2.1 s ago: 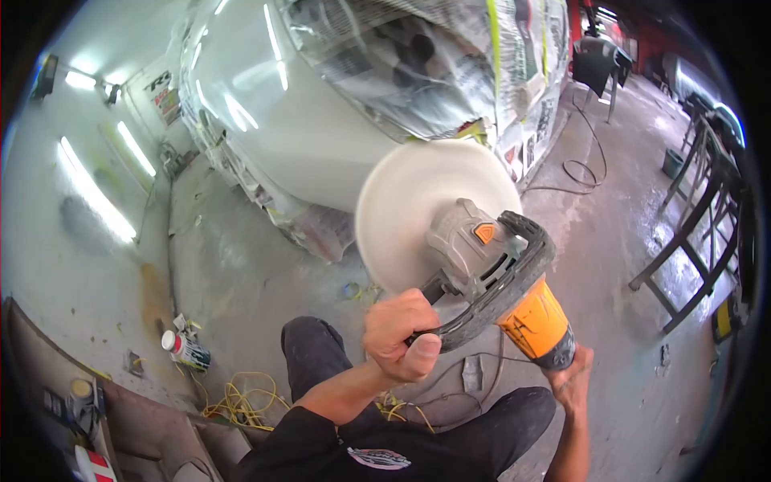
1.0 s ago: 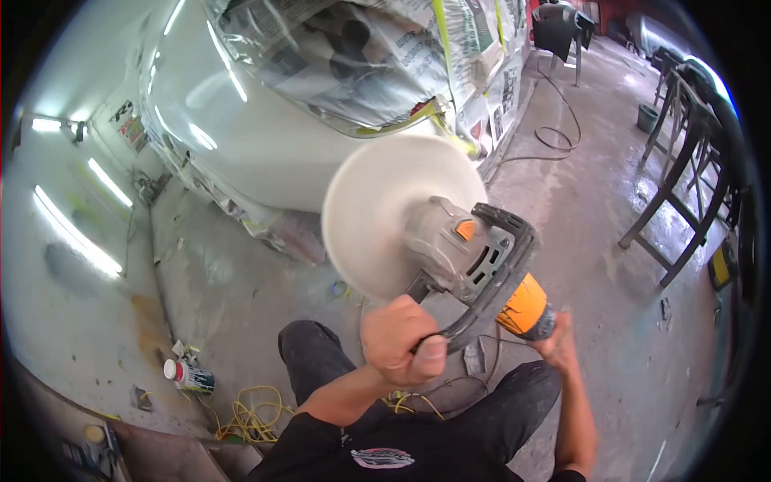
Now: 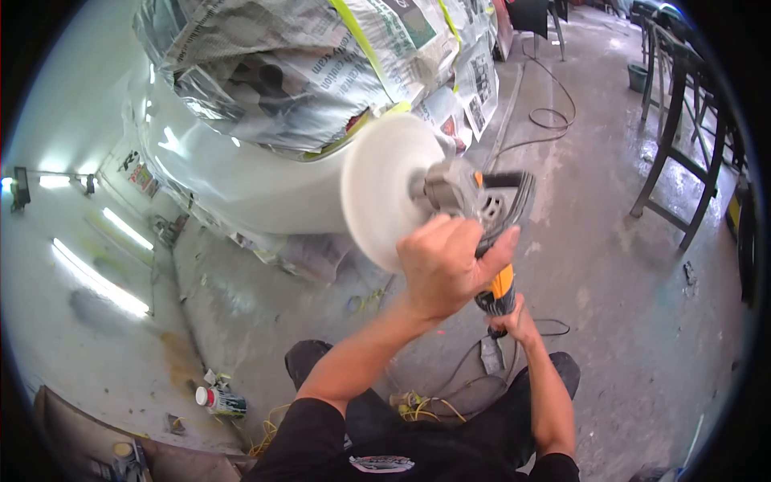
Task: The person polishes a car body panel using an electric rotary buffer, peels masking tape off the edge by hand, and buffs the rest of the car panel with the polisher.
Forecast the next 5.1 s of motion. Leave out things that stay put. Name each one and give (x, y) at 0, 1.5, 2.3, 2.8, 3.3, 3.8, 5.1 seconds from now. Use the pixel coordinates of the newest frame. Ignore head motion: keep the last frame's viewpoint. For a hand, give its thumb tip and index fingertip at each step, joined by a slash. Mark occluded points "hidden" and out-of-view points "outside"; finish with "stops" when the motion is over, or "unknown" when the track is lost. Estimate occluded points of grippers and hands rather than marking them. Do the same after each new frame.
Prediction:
orange and grey rotary polisher with white pad: (460, 202) (407, 275) (445, 226) (442, 221) (350, 293) (364, 284) (442, 246)
left hand: (510, 232)/(473, 249) (415, 323)/(401, 330) (498, 260)/(469, 274) (490, 258)/(463, 270) (324, 330)/(328, 331) (343, 326)/(345, 325) (491, 278)/(467, 286)
right hand: (487, 318)/(493, 312) (435, 340)/(440, 330) (430, 333)/(432, 323) (429, 332)/(432, 322) (404, 324)/(407, 311) (426, 308)/(427, 296) (430, 340)/(428, 328)

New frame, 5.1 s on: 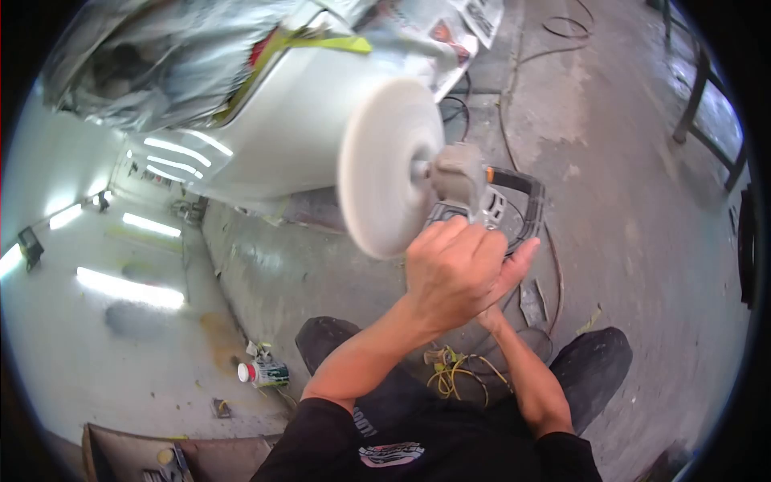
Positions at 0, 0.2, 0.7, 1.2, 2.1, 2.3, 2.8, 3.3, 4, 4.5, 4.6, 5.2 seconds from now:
orange and grey rotary polisher with white pad: (455, 187) (442, 221) (370, 267) (436, 218) (384, 261) (409, 254) (345, 261) (205, 256) (169, 231) (244, 263) (232, 251) (259, 269)
left hand: (524, 245)/(487, 262) (458, 283)/(437, 295) (382, 328)/(369, 328) (489, 266)/(460, 275) (390, 308)/(379, 313) (388, 308)/(377, 313) (262, 340)/(278, 337) (141, 298)/(163, 299) (119, 284)/(136, 283) (165, 310)/(191, 314) (173, 296)/(190, 297) (173, 328)/(208, 331)
right hand: (457, 301)/(454, 286) (444, 302)/(444, 288) (397, 282)/(396, 270) (401, 291)/(400, 278) (393, 275)/(395, 264) (407, 273)/(409, 261) (432, 298)/(433, 285) (334, 314)/(343, 286) (287, 293)/(287, 258) (373, 355)/(379, 327) (349, 342)/(359, 310) (413, 345)/(414, 315)

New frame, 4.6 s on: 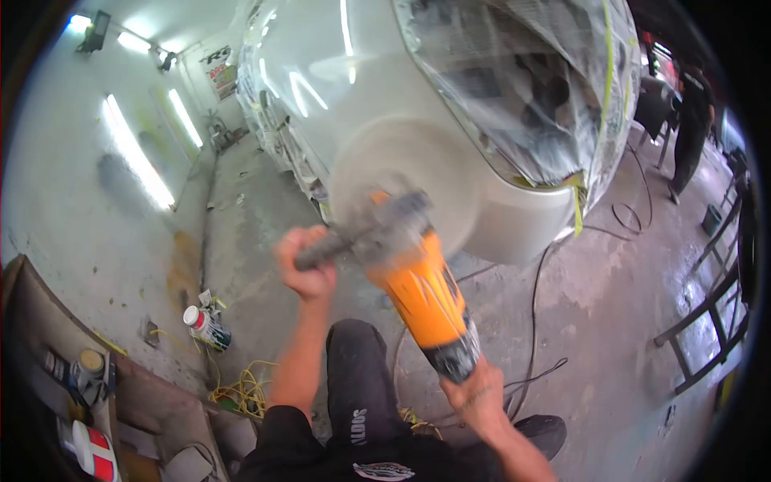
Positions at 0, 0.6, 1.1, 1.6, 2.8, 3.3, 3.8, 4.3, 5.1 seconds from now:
orange and grey rotary polisher with white pad: (400, 251) (450, 292) (413, 323) (432, 341) (455, 347) (453, 350) (442, 348) (449, 340) (460, 316)
left hand: (283, 234)/(301, 249) (325, 286)/(351, 310) (330, 297)/(347, 328) (385, 314)/(391, 340) (423, 321)/(421, 345) (426, 327)/(420, 351) (418, 329)/(416, 350) (406, 337)/(403, 361) (340, 314)/(361, 310)
right hand: (442, 374)/(462, 355) (496, 394)/(510, 374) (507, 370)/(521, 345) (579, 183)/(580, 190) (481, 225)/(480, 213) (564, 215)/(574, 200) (518, 165)/(551, 177) (473, 424)/(484, 406) (498, 416)/(513, 399)

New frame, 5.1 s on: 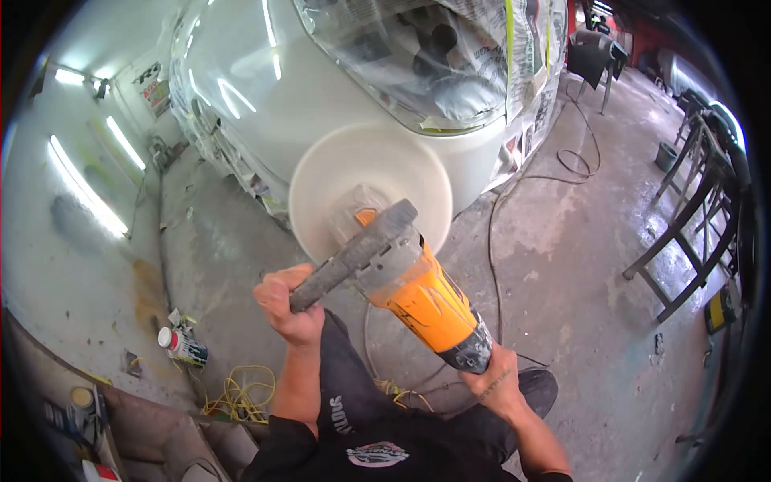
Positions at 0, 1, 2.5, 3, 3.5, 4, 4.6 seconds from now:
orange and grey rotary polisher with white pad: (395, 268) (563, 207) (556, 218) (563, 190) (489, 252) (486, 256) (324, 217)
left hand: (278, 284)/(298, 278) (610, 226)/(581, 242) (605, 248)/(574, 256) (618, 228)/(586, 235) (533, 310)/(517, 305) (526, 308)/(507, 305) (228, 233)/(248, 240)
right hand: (464, 364)/(475, 344) (570, 329)/(575, 326) (561, 334)/(565, 329) (557, 325)/(560, 316) (461, 347)/(465, 332) (451, 348)/(454, 336) (391, 296)/(396, 283)

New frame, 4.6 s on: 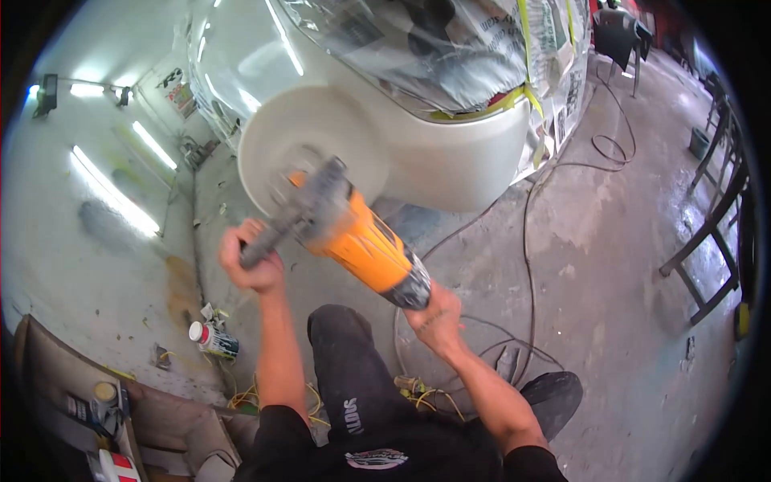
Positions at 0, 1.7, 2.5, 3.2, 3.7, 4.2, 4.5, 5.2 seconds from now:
orange and grey rotary polisher with white pad: (334, 217) (346, 222) (400, 243) (317, 213) (372, 241) (364, 238) (396, 246) (414, 266)
left hand: (231, 240)/(253, 246) (274, 229)/(284, 238) (294, 239)/(296, 244) (276, 230)/(282, 237) (305, 245)/(306, 252) (324, 255)/(327, 263) (347, 263)/(346, 268) (375, 284)/(370, 288)
right hand: (410, 298)/(416, 284) (391, 275)/(397, 265) (431, 298)/(445, 292) (374, 245)/(382, 237) (417, 281)/(423, 271) (428, 263)/(433, 251) (445, 272)/(453, 260) (463, 291)/(470, 285)

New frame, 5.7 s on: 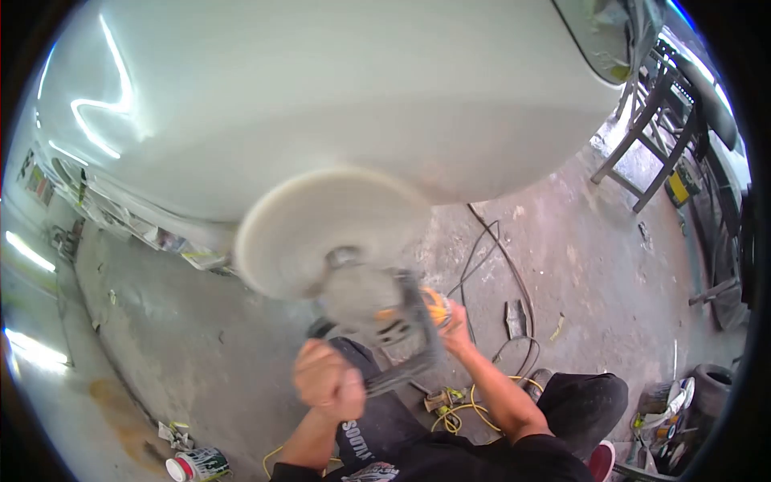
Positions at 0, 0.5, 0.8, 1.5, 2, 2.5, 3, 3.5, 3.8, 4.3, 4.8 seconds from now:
orange and grey rotary polisher with white pad: (367, 299) (514, 288) (408, 284) (236, 270) (232, 127) (267, 45) (190, 191) (101, 208) (214, 209) (70, 208) (126, 225)
left hand: (356, 369)/(345, 380) (468, 401)/(438, 403) (307, 398)/(303, 385) (93, 377)/(126, 367) unknown
right hand: (429, 313)/(432, 304) (458, 332)/(465, 316) (411, 338)/(419, 323) (377, 371)/(384, 346) (370, 362)/(377, 344) (365, 365)/(369, 344) (316, 346)/(321, 334) (260, 318)/(265, 288) (304, 346)/(307, 333) (184, 283)/(194, 252) (231, 316)/(239, 303)

